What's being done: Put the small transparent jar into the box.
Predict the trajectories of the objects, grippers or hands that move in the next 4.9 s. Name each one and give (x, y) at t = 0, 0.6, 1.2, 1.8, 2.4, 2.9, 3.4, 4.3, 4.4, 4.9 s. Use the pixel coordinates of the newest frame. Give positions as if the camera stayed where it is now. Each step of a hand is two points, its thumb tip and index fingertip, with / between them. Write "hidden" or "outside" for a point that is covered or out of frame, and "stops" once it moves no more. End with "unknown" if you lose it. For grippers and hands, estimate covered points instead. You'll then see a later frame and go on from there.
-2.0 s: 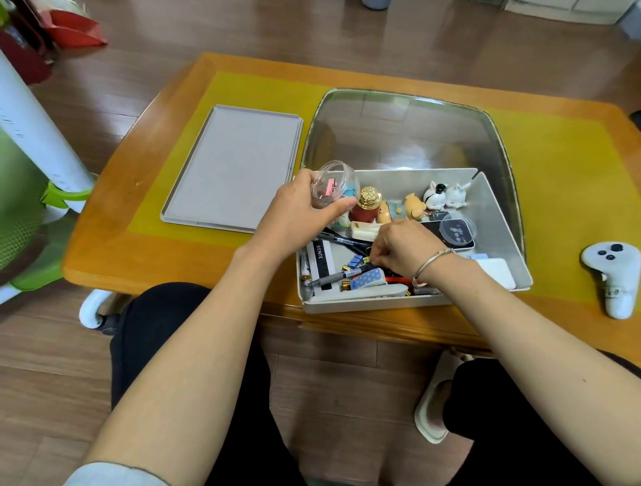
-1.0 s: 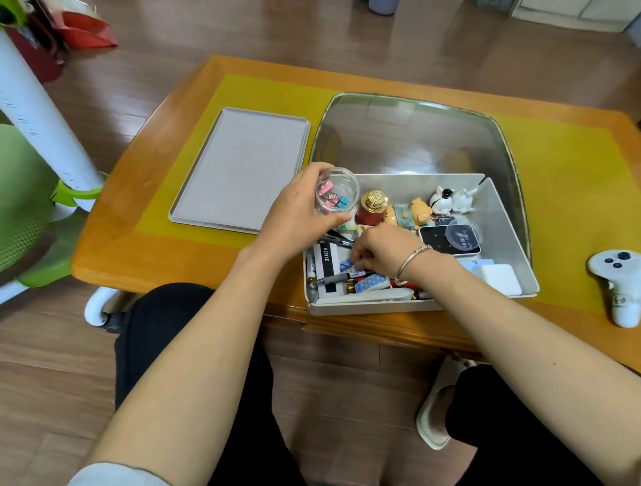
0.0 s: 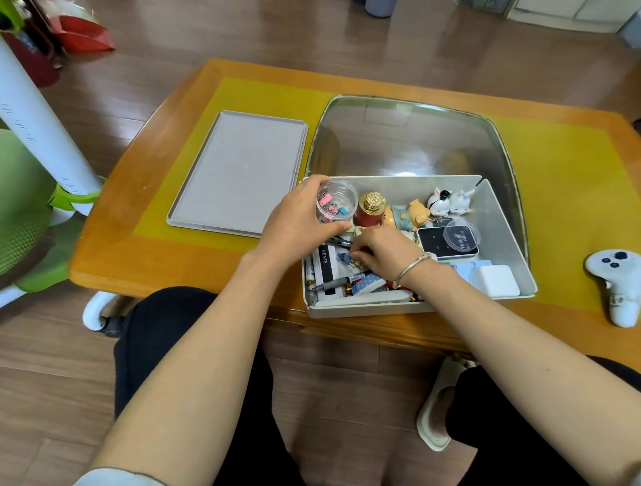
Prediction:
small transparent jar: (337, 201) (351, 213) (357, 217) (353, 207) (338, 201) (328, 194) (321, 189) (306, 189) (305, 189) (311, 192)
yellow binder clips: (359, 264) (374, 216) (358, 215) (352, 203) (339, 202) (330, 191) (322, 181) (314, 182) (313, 182) (309, 183)
blue binder clips: (347, 259) (368, 207) hidden hidden hidden hidden hidden hidden hidden hidden
grey folding mini fan: hidden (408, 264) (408, 264) (408, 264) (412, 258) (377, 241) (344, 234) (325, 230) stops
white remote control: (365, 299) (365, 299) (365, 299) (365, 299) (365, 299) (365, 299) (365, 299) (329, 298) (338, 292) (369, 265)
left hand: (353, 224)/(333, 180) (362, 239)/(350, 188) (374, 242)/(358, 200) (374, 223)/(352, 183) (362, 223)/(341, 180) (334, 182)/(329, 175) (325, 184)/(324, 169) (301, 174)/(302, 166) (300, 176)/(300, 166) (309, 181)/(309, 168)
right hand: (353, 251)/(353, 254) (371, 203)/(371, 195) (375, 202)/(371, 189) (415, 254)/(415, 245) (386, 258)/(392, 238) (368, 216)/(371, 203) (353, 212)/(358, 205) (334, 296)/(329, 292) (339, 286)/(336, 285) (363, 244)/(358, 236)

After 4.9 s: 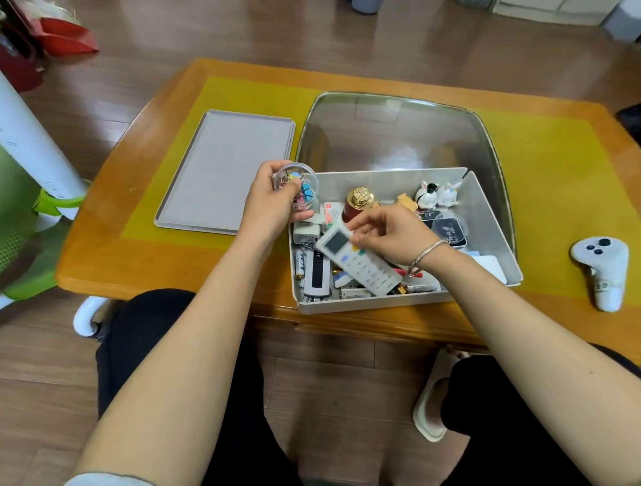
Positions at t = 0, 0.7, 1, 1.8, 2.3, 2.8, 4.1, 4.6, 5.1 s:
small transparent jar: (297, 188) (352, 210) (357, 218) (343, 193) (340, 191) (334, 188) (348, 201) (365, 214) (377, 230)
yellow binder clips: (294, 179) (352, 209) (360, 219) (342, 190) (339, 190) (332, 187) (346, 202) (363, 216) hidden
teal binder clips: hidden (431, 259) (429, 259) (462, 207) (422, 229) hidden hidden (409, 219) (402, 222)
white remote control: (358, 260) (350, 288) (350, 288) (350, 288) (350, 288) (344, 286) (371, 244) stops
left hand: (295, 178)/(294, 165) (354, 190)/(357, 193) (362, 202)/(367, 200) (337, 179)/(347, 175) (335, 176)/(343, 173) (328, 174)/(333, 168) (347, 187)/(352, 185) (362, 208)/(371, 199) (392, 227)/(389, 211)
right hand: (351, 239)/(346, 232) (460, 232)/(453, 229) (427, 261)/(433, 254) (478, 197)/(471, 194) (427, 216)/(417, 216) (371, 290)/(372, 279) (363, 292)/(358, 291) (403, 199)/(404, 200) (395, 200)/(392, 199)

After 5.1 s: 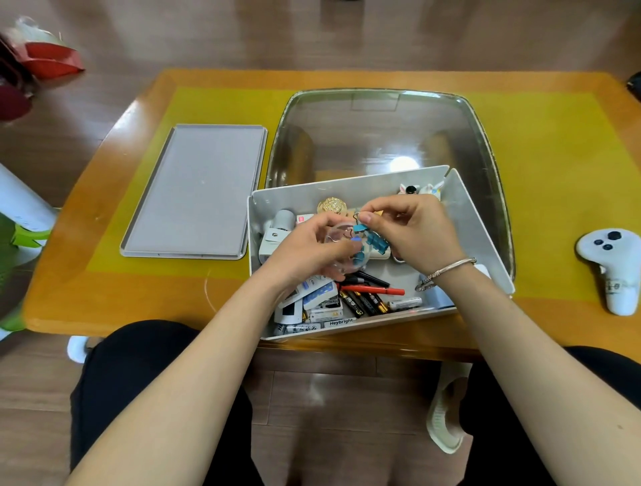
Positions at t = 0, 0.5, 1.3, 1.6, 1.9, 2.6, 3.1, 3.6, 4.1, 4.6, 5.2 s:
small transparent jar: (346, 248) (351, 246) (347, 246) (342, 236) (345, 236) (334, 236) (342, 232) (345, 228) (335, 224) (330, 227) (338, 225)
round clear jar lid: hidden hidden hidden hidden hidden hidden (429, 238) (421, 235) (412, 207) (388, 207) (383, 204)
yellow binder clips: hidden hidden (345, 245) (341, 241) (341, 240) (341, 237) (341, 235) (343, 233) hidden hidden (338, 229)
teal binder clips: (371, 238) (369, 238) (366, 238) (358, 225) (348, 234) (335, 233) (347, 233) (351, 230) (337, 221) (336, 224) (341, 219)
left hand: (361, 244)/(358, 225) (352, 245)/(362, 222) (345, 220)/(358, 223) (337, 226)/(353, 216) (344, 215)/(351, 217) (342, 235)/(337, 215) (334, 210)/(343, 216) (343, 220)/(349, 208) (360, 235)/(336, 203) (337, 217)/(336, 207) (335, 200)/(344, 208)
right hand: (361, 214)/(357, 213) (357, 213)/(353, 210) (359, 222)/(358, 215) (370, 212)/(370, 210) (361, 230)/(356, 223) (397, 209)/(371, 208) (423, 230)/(427, 223) (423, 240)/(429, 235) (402, 212)/(418, 224) (402, 201)/(402, 199) (398, 189)/(394, 184)

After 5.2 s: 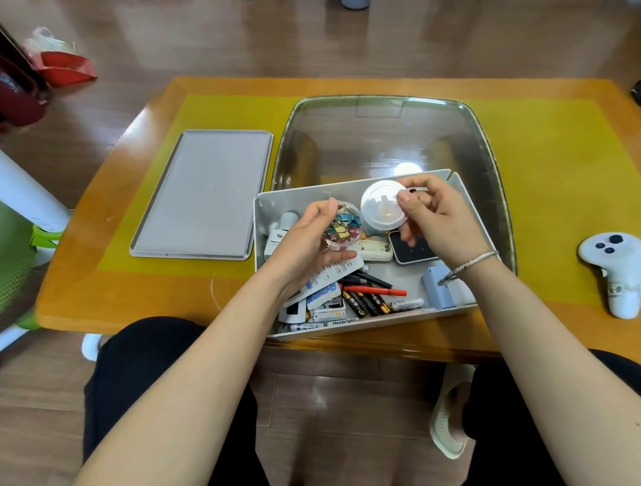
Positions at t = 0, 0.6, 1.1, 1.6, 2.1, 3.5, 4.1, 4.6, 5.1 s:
small transparent jar: (342, 226) (347, 226) (357, 225) (363, 227) (361, 227) (363, 221) (344, 222) (328, 226) (275, 216)
round clear jar lid: (385, 205) (370, 218) (359, 223) (363, 225) (361, 226) (378, 220) (357, 222) (341, 225) (276, 213)
yellow binder clips: (342, 230) (350, 231) (357, 232) (362, 233) (361, 234) hidden hidden hidden (276, 209)
teal binder clips: (345, 220) (342, 224) (364, 218) (366, 217) (366, 216) (361, 209) (341, 214) (324, 220) (281, 224)
left hand: (338, 202)/(348, 210) (333, 198)/(357, 208) (352, 217)/(355, 206) (354, 214)/(360, 225) (356, 220)/(354, 228) (362, 234)/(349, 195) (347, 231)/(339, 199) (335, 239)/(325, 209) (261, 197)/(258, 191)
right hand: (400, 191)/(396, 187) (383, 205)/(376, 203) (372, 212)/(371, 213) (372, 207)/(362, 218) (371, 208)/(359, 218) (369, 254)/(373, 190) (354, 248)/(355, 193) (337, 251)/(339, 198) (297, 238)/(300, 183)

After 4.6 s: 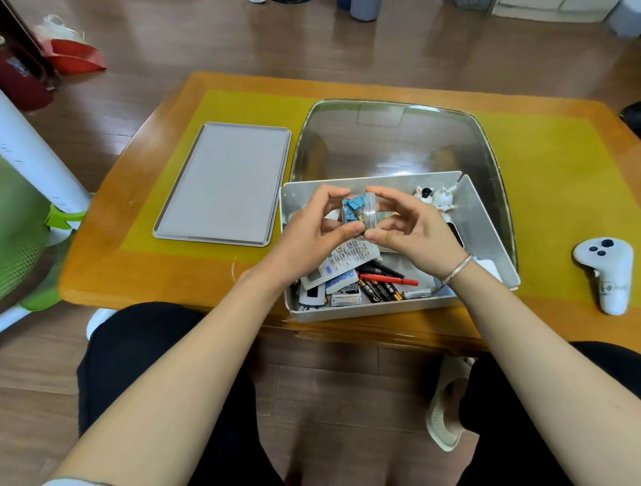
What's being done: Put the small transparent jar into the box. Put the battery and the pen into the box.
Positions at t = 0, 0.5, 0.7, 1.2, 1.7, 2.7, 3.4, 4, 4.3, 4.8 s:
small transparent jar: (358, 211) (306, 201) (271, 195) (269, 197) (266, 195) (272, 195) (275, 196) (281, 197) (283, 197) (306, 206)
round clear jar lid: (370, 211) (307, 199) (273, 193) (271, 195) (268, 192) (274, 193) (277, 193) (282, 194) (284, 195) (305, 203)
yellow binder clips: hidden (307, 195) (272, 191) (270, 193) (268, 190) (273, 191) (276, 191) (281, 192) (284, 193) (308, 203)
teal binder clips: (354, 206) (311, 209) (275, 205) (274, 207) (271, 204) (278, 205) (280, 205) (287, 205) (289, 207) (310, 216)
grey folding mini fan: (302, 225) (302, 225) (302, 225) (302, 225) (303, 235) (409, 251) stops
white remote control: (340, 262) (340, 262) (328, 264) (368, 264) (386, 288) stops
bunch of black and grey pens: (382, 269) (382, 269) (382, 269) (382, 269) (356, 260) (307, 244) (305, 270) (321, 293) (315, 291) (316, 283)
black and white rectangular case: (312, 294) (312, 294) (312, 294) (312, 294) (312, 294) (312, 294) (321, 296) (325, 295) (322, 293) (328, 285)
left hand: (365, 223)/(355, 196) (296, 182)/(291, 178) (256, 176)/(259, 176) (253, 178)/(258, 181) (248, 174)/(255, 181) (256, 175)/(262, 180) (259, 174)/(264, 179) (264, 179)/(269, 180) (267, 183)/(271, 175) (290, 187)/(298, 184)
right hand: (364, 235)/(368, 187) (326, 222)/(332, 172) (321, 257)/(320, 236) (367, 286)/(385, 269) (294, 262)/(297, 240) (294, 257)/(303, 240) (296, 282)/(300, 259) (322, 295)/(305, 288) (313, 289)/(300, 275) (292, 236)/(304, 179)

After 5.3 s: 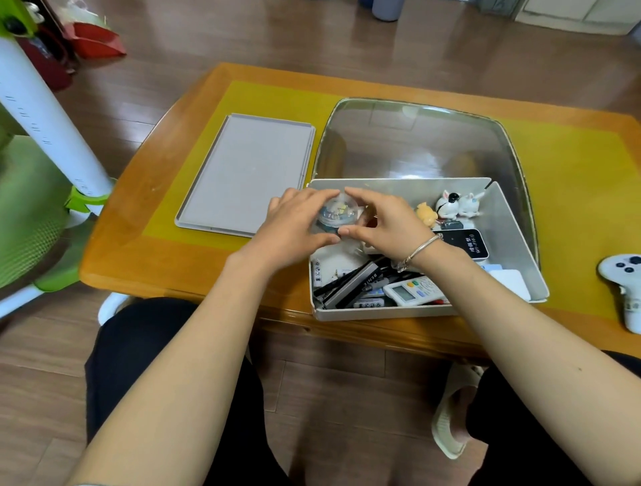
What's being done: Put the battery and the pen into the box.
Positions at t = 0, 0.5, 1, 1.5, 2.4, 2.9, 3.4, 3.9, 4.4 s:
grey folding mini fan: (436, 256) (436, 256) (436, 256) hidden hidden hidden hidden (423, 260) (427, 235)
left hand: (343, 234)/(339, 186) (346, 234)/(339, 187) (352, 223)/(331, 196) (350, 240)/(330, 202) (345, 225)/(330, 198) (339, 228)/(330, 200) (326, 239)/(324, 183) (316, 252)/(299, 198) (319, 225)/(306, 192)
right hand: (339, 231)/(343, 188) (366, 223)/(348, 196) (363, 239)/(351, 242) (363, 242)/(359, 245) (370, 242)/(356, 236) (369, 248)/(355, 238) (393, 233)/(365, 225) (425, 274)/(418, 241) (423, 246)/(430, 229)

